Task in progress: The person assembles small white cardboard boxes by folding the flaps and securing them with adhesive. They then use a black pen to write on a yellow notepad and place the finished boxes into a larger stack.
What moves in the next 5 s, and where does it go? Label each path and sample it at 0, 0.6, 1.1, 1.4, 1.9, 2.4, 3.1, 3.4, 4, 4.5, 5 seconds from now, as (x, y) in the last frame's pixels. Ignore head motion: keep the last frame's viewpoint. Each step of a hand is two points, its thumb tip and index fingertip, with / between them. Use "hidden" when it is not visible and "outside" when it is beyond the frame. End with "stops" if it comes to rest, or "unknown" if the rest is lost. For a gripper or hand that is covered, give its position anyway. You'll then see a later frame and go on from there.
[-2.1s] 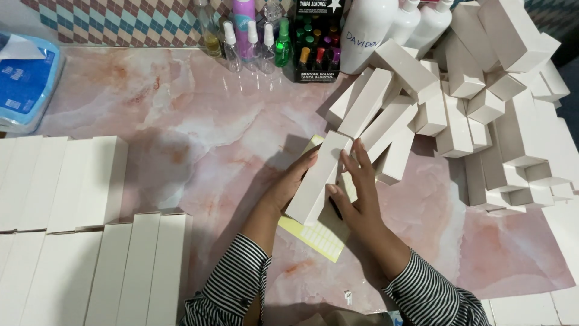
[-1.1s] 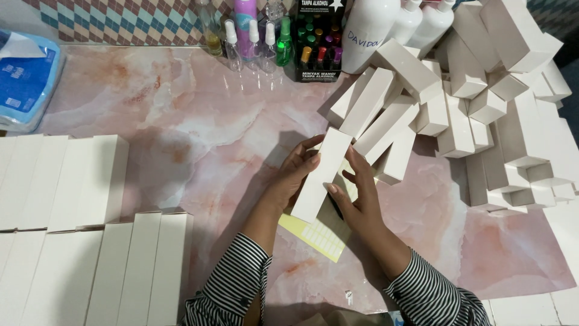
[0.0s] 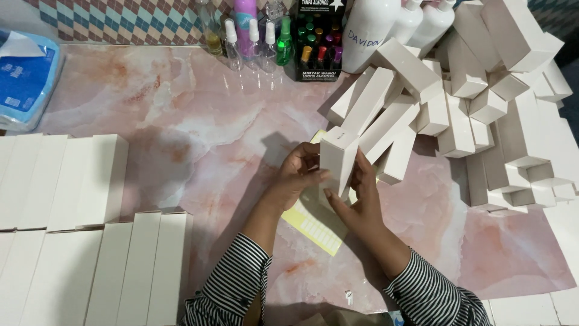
small white cardboard box: (337, 163) (326, 165) (331, 167) (321, 150) (327, 154) (328, 181) (336, 184) (328, 180) (320, 165) (327, 181) (328, 181)
left hand: (332, 177)/(323, 156) (329, 173)/(319, 139) (323, 172)/(329, 141) (324, 161)/(304, 124) (331, 166)/(315, 127) (332, 154)/(345, 156) (346, 200)/(347, 161) (336, 168)/(338, 140) (304, 146)/(316, 142) (332, 165)/(339, 162) (331, 167)/(339, 148)
right hand: (327, 193)/(360, 148) (342, 190)/(355, 164) (330, 199)/(349, 160) (330, 186)/(339, 154) (323, 190)/(349, 151) (324, 203)/(318, 171) (351, 177)/(374, 157) (342, 178)/(366, 139) (308, 205)/(312, 167) (332, 186)/(356, 147) (335, 185)/(356, 147)

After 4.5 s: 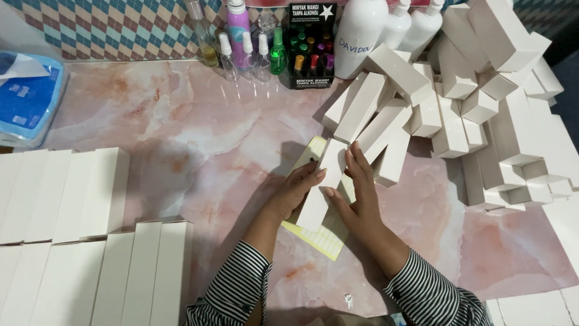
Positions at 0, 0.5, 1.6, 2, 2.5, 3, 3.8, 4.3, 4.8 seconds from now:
small white cardboard box: (322, 185) (323, 185) (321, 178) (318, 177) (321, 176) (322, 180) (335, 189) (331, 188) (333, 183)
left hand: (326, 169)/(334, 166) (325, 171)/(333, 152) (321, 162)/(326, 144) (320, 153)/(327, 143) (313, 153)/(331, 154) (326, 155)/(332, 163) (325, 168)/(333, 159) (330, 173)/(331, 157) (335, 179)/(334, 162)
right hand: (327, 190)/(348, 151) (330, 188)/(348, 151) (315, 195)/(332, 151) (316, 194)/(338, 147) (316, 199)/(336, 155) (335, 181)/(354, 148) (348, 177)/(359, 146) (328, 192)/(354, 147) (344, 179)/(346, 154)

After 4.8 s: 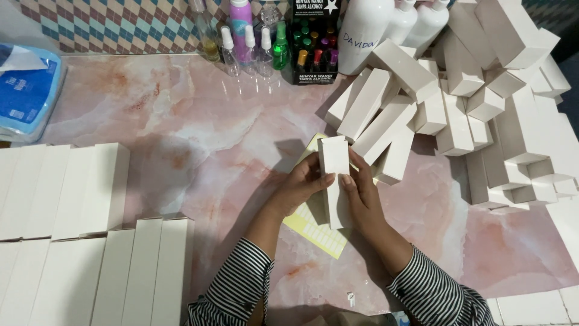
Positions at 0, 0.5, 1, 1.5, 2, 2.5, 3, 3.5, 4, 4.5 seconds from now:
small white cardboard box: (336, 181) (331, 183) (319, 193) (318, 196) (313, 208) (312, 211) (316, 212) stops
left hand: (339, 177)/(337, 160) (337, 179)/(330, 160) (321, 166)/(306, 132) (314, 157)/(317, 145) (329, 167)/(329, 155) (332, 169)/(332, 154) (334, 171)/(335, 157) (335, 171)/(338, 160) stops
right hand: (347, 177)/(349, 152) (332, 193)/(352, 150) (329, 197)/(334, 166) (325, 196)/(329, 161) (343, 175)/(340, 164) (341, 177)/(342, 169) (344, 173)/(343, 168) stops

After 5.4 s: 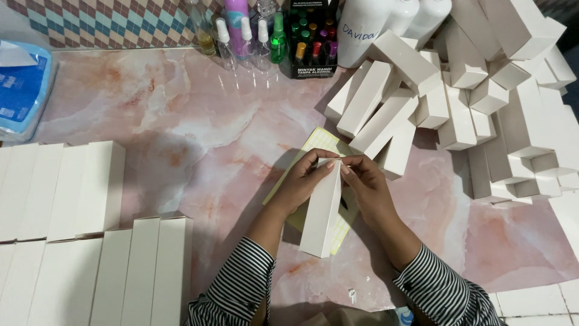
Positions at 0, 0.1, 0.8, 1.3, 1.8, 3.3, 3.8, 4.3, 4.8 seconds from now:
left hand: (334, 164)/(338, 155) (334, 164)/(339, 155) (333, 163)/(338, 155) (333, 162)/(337, 153) (333, 161)/(337, 154) (337, 192)/(334, 143) (332, 190)/(334, 144) (326, 180)/(325, 139) (327, 182)/(327, 141)

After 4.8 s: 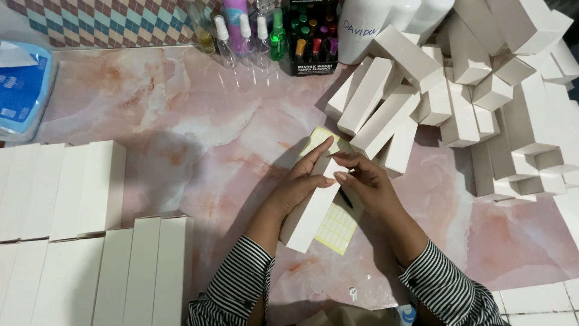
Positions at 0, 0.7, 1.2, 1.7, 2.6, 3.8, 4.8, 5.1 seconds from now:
small white cardboard box: (313, 203) (344, 149) (312, 159) (318, 152) (314, 157) (182, 149) (135, 163) (135, 163)
left hand: (328, 180)/(327, 138) (299, 163)/(312, 125) (290, 134)/(292, 125) (281, 135)/(285, 131) (312, 180)/(290, 146) (178, 212)/(154, 165) (141, 201)/(129, 184) (143, 200)/(130, 179)
right hand: (340, 174)/(340, 163) (387, 147)/(393, 135) (314, 204)/(316, 210) (341, 193)/(351, 184) (319, 198)/(329, 194) (183, 194)/(184, 166) (131, 181)/(135, 179) (139, 183)/(141, 181)

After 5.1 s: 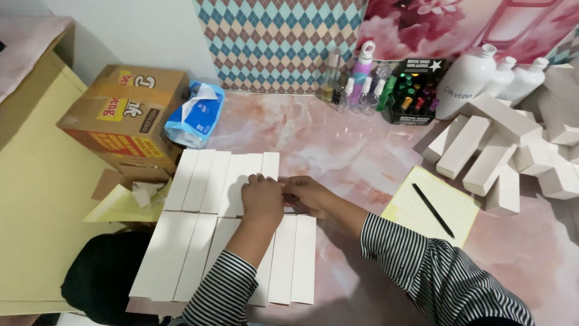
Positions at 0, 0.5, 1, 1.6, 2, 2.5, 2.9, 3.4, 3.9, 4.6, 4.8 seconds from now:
small white cardboard box: hidden outside outside outside outside outside outside (507, 167) (391, 183) (380, 186) (379, 187)
left hand: (275, 202)/(267, 185) (332, 200)/(341, 168) (445, 258)/(457, 232) (462, 273)/(485, 247) outside outside outside (553, 213)/outside (409, 199)/(413, 176) (406, 169)/(360, 169) (397, 169)/(370, 167)
right hand: (279, 187)/(276, 187) (342, 186)/(333, 191) (453, 250)/(445, 261) (486, 260)/(479, 270) outside outside outside outside (427, 220)/(445, 200) (426, 216)/(450, 191) (426, 216)/(442, 196)

